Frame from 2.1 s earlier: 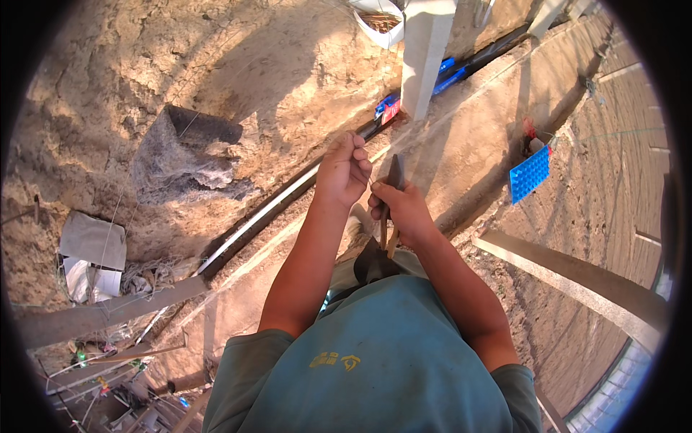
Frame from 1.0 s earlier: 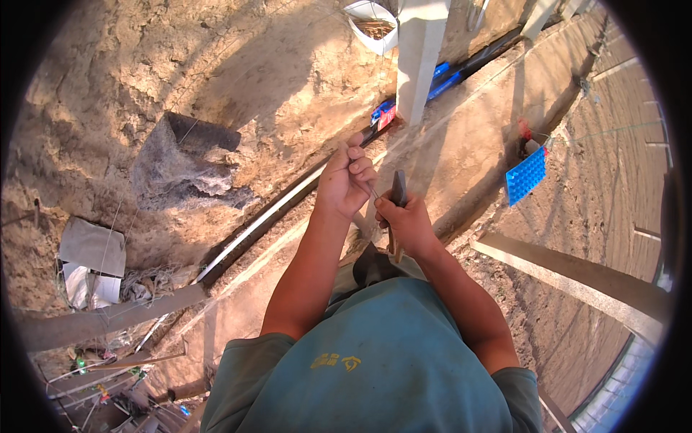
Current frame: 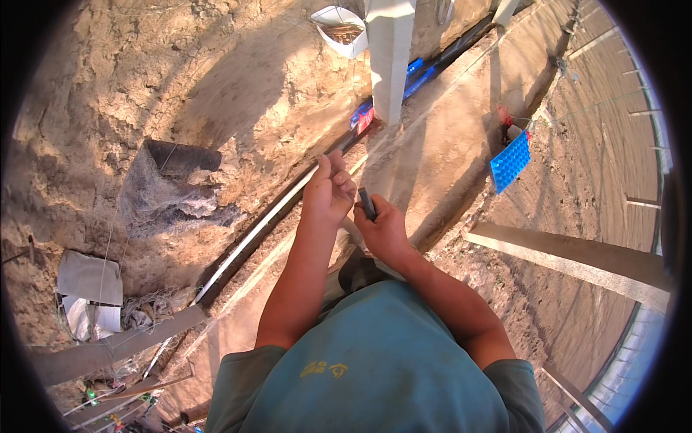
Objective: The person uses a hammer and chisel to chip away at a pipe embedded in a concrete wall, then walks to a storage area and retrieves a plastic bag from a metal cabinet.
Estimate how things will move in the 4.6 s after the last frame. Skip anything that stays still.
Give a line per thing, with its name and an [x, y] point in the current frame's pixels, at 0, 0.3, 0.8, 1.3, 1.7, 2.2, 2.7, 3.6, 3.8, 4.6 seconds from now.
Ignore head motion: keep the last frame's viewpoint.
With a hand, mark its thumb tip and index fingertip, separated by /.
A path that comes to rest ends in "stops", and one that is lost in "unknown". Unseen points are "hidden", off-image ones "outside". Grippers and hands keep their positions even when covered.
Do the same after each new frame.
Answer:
pliers with pale handles: [369, 208] [368, 208] [363, 209] [364, 202] [373, 206] [399, 221] [404, 201] [411, 225] [414, 226] [431, 204]
piece of metal wire: [350, 197] [350, 199] [347, 196] [344, 197] [352, 203] [335, 172] [348, 187] [391, 219] [396, 220] [393, 201]
left hand: [318, 155]/[337, 151] [318, 154]/[335, 151] [315, 158]/[329, 156] [311, 157]/[321, 153] [329, 166]/[338, 161] [325, 167]/[339, 164] [336, 174]/[347, 177] [380, 216]/[390, 224] [388, 218]/[398, 226] [387, 203]/[395, 205]
right hand: [357, 209]/[364, 212] [357, 210]/[363, 211] [355, 213]/[366, 213] [353, 209]/[360, 212] [361, 211]/[364, 211] [387, 211]/[382, 203] [390, 231]/[405, 224] [425, 240]/[418, 224] [426, 238]/[423, 225] [422, 234]/[423, 223]

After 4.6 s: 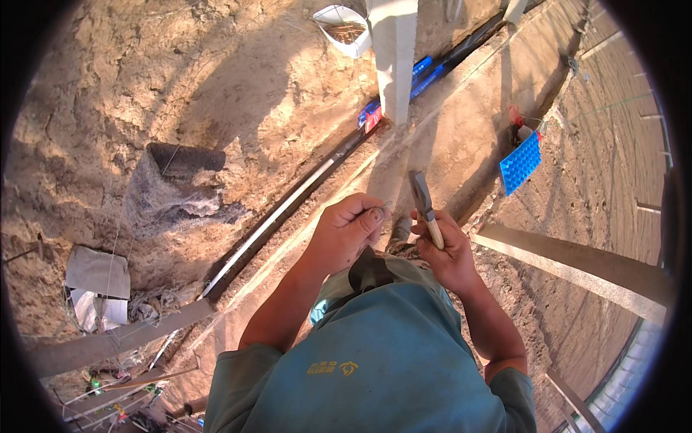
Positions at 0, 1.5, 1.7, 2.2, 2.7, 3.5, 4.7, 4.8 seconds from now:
pliers with pale handles: [426, 210] [390, 192] [391, 198] [395, 232] [408, 235] [400, 205] [397, 221] [395, 220]
piece of metal wire: [385, 208] [376, 236] [369, 228] [358, 230] [369, 233] [370, 188] [357, 219] [358, 217]
left hand: [378, 210]/[387, 212] [371, 239]/[379, 246] [355, 230]/[366, 239] [343, 229]/[352, 242] [355, 234]/[368, 246] [364, 197]/[366, 188] [346, 229]/[353, 235] [346, 228]/[353, 235]
right hand: [416, 241]/[418, 230] [380, 237]/[383, 223] [381, 241]/[380, 221] [405, 275]/[401, 250] [410, 266]/[424, 246] [399, 225]/[415, 222] [393, 238]/[405, 234] [397, 234]/[409, 235]

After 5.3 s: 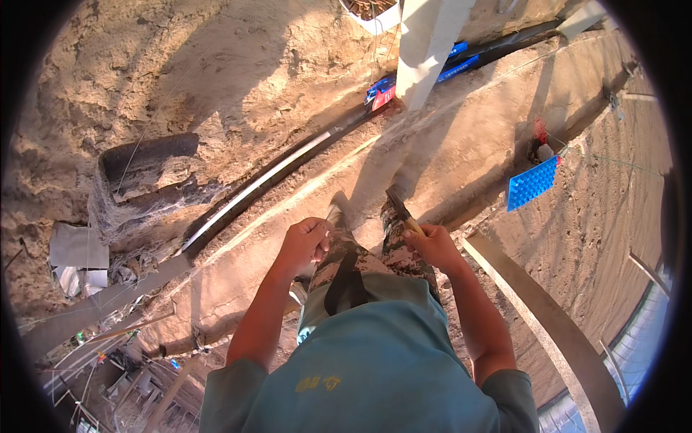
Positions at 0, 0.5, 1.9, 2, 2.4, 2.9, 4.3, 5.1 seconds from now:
pliers with pale handles: [404, 213] [415, 156] [405, 143] stops
piece of metal wire: [331, 223] [360, 185] [361, 119] [365, 116] [381, 111] [378, 113] [371, 119] [373, 111]
left hand: [326, 224]/[334, 231] [360, 189]/[364, 192] [361, 128]/[363, 130] [366, 125]/[369, 128] [382, 122]/[388, 124] [377, 116]/[380, 115] [364, 111]/[368, 112] [357, 119]/[353, 112]
right hand: [405, 232]/[407, 242] [416, 163]/[424, 171] [410, 131]/[412, 133] [396, 120]/[397, 121] [378, 111]/[379, 112] [382, 117]/[381, 119] [374, 124]/[376, 126] [379, 116]/[380, 118]

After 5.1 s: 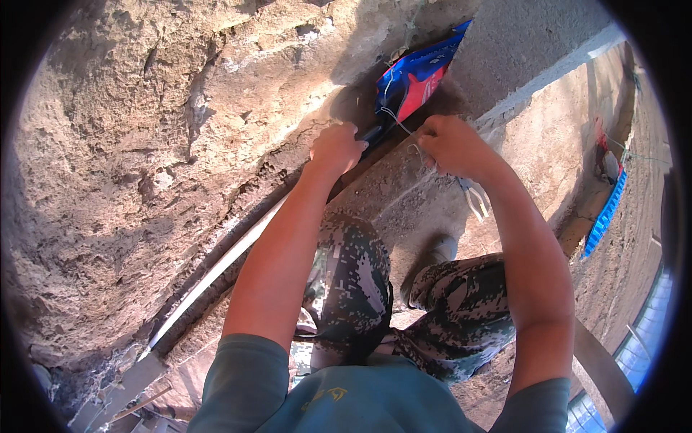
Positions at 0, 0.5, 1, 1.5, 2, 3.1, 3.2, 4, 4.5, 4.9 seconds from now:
piece of metal wire: [402, 127] [392, 120] [395, 118] [365, 126] [376, 127] [356, 123] [356, 123] [364, 127] [367, 119] [372, 118]
black plastic hose: [370, 135] [369, 137] [368, 134] [365, 119] [369, 121] [362, 114] [362, 114] [363, 116] stops
left hand: [361, 146]/[350, 131] [364, 151]/[350, 133] [360, 143]/[343, 126] [362, 126]/[341, 121] [359, 127]/[346, 124] [351, 126]/[338, 121] [351, 126]/[338, 120] [355, 147]/[344, 110] [350, 143]/[345, 114] [360, 142]/[355, 114]
right hand: [421, 140]/[422, 142] [406, 136]/[403, 138] [390, 135]/[390, 140] [362, 127]/[360, 135] [366, 136]/[367, 142] [352, 124]/[358, 134] [352, 123]/[358, 134] [358, 128]/[359, 135] [361, 121]/[366, 132] [369, 122]/[372, 133]

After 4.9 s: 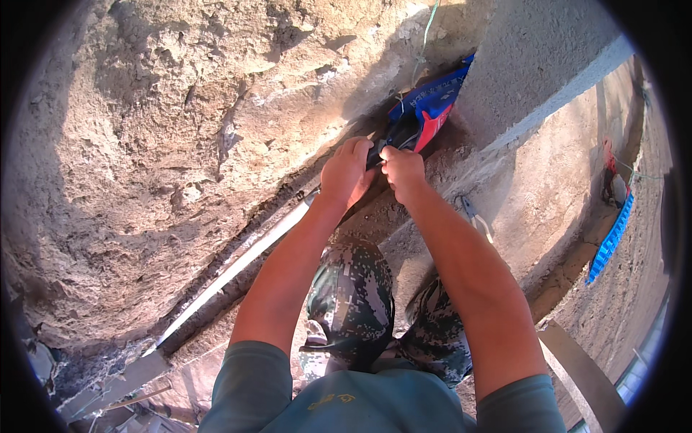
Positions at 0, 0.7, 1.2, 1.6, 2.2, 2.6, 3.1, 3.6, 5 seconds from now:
piece of metal wire: [385, 147] [398, 137] [401, 125] [394, 130] [392, 163] [384, 156] [382, 154] [384, 154] [374, 155]
left hand: [372, 169]/[369, 144] [374, 164]/[370, 161] [379, 163]/[366, 145] [379, 160]/[370, 145] [378, 157]/[373, 150] [379, 157]/[361, 146] [380, 159]/[368, 143] [376, 156]/[367, 135] [372, 160]/[369, 136]
right hand: [382, 151]/[384, 161] [382, 150]/[385, 160] [387, 151]/[396, 151] [391, 152]/[400, 152] [414, 194]/[414, 197] [385, 180]/[391, 174] [379, 156]/[378, 165] [384, 159]/[382, 164] [377, 149]/[376, 161]

